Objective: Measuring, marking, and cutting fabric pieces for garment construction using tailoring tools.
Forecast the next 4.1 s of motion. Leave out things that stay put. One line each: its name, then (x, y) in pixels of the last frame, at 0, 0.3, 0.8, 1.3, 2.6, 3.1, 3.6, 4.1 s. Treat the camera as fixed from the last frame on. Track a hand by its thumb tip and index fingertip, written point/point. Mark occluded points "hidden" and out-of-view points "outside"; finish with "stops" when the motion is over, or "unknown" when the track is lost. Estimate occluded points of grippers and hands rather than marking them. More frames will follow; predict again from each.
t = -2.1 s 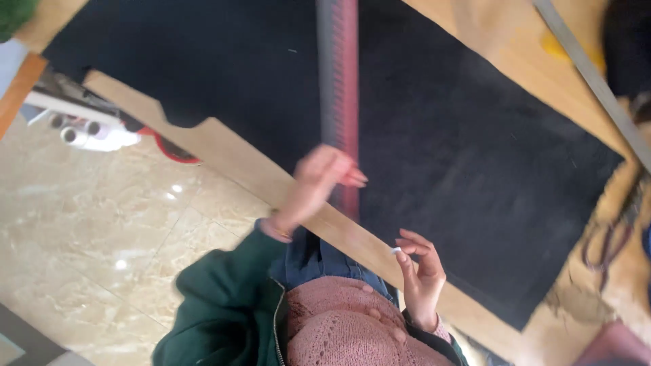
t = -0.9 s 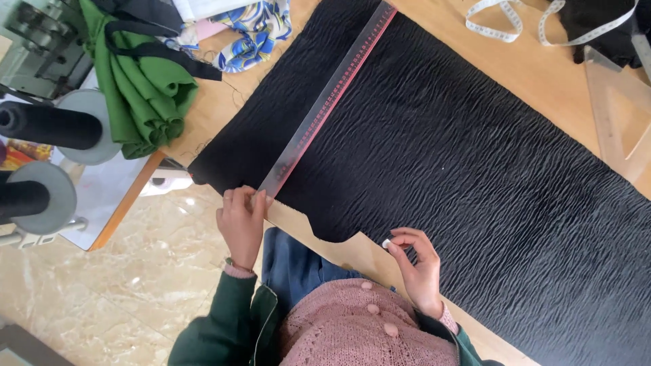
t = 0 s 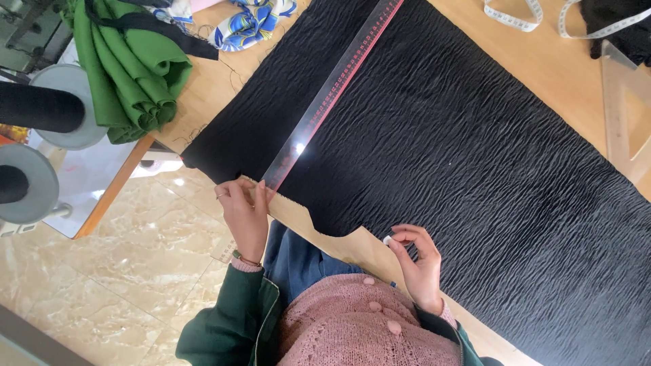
clear plastic ruler with red edge: (332, 89) (330, 91) (328, 94) (326, 94) (293, 124) (293, 129) (298, 135) (354, 121)
white tailor's chalk: (388, 240) (387, 239) (386, 240) (387, 239) (304, 168) (297, 165) (317, 199) (436, 285)
left hand: (261, 182)/(250, 186) (260, 182)/(250, 185) (259, 183)/(247, 184) (257, 182)/(245, 183) (298, 196)/(281, 180) (299, 191)/(287, 171) (297, 189)/(286, 172) (254, 213)/(246, 218)
right hand: (392, 240)/(391, 239) (391, 240)/(390, 240) (390, 240)/(390, 239) (390, 240)/(389, 238) (302, 167)/(300, 162) (297, 166)/(296, 162) (319, 197)/(318, 194) (437, 286)/(441, 283)

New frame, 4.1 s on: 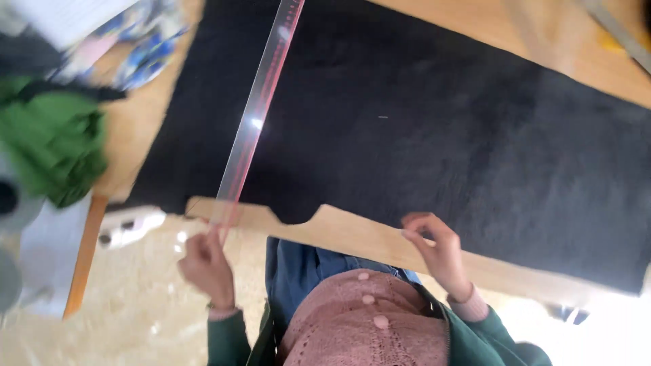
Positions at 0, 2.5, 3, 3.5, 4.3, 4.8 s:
clear plastic ruler with red edge: (259, 107) (489, 68) (489, 68) (489, 68) (489, 68) hidden
white tailor's chalk: (404, 232) hidden (534, 253) (484, 245) (472, 250) (524, 291)
long steel ruler: (618, 37) hidden (393, 228) (373, 240) (391, 255) (420, 278)
left hand: (217, 230)/(212, 237) (416, 231)/(403, 218) (277, 226)/(239, 216) (264, 204)/(233, 193) (263, 205)/(231, 191) (258, 220)/(229, 204)

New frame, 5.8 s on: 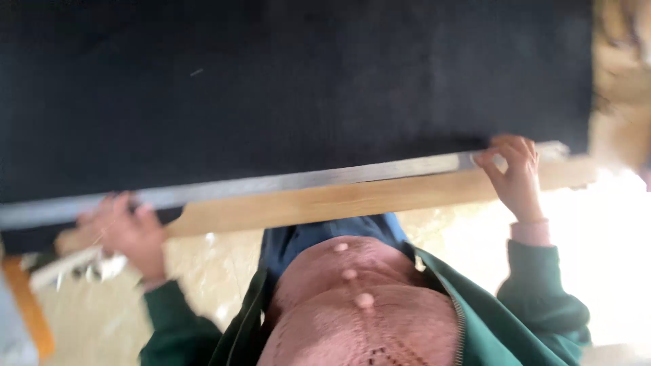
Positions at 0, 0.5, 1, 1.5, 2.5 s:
white tailor's chalk: (475, 160) (405, 155) (390, 167) (401, 157) (396, 159)
long steel ruler: (275, 184) (265, 179) (263, 189) (261, 184) (272, 182)
left hand: (142, 207)/(125, 197) (199, 197)/(171, 191) (202, 206)/(176, 200) (128, 214)/(99, 213) (120, 221)/(85, 220)
right hand: (478, 158)/(485, 159) (406, 157)/(412, 157) (391, 165)/(395, 164) (402, 157)/(405, 156) (396, 157)/(399, 157)

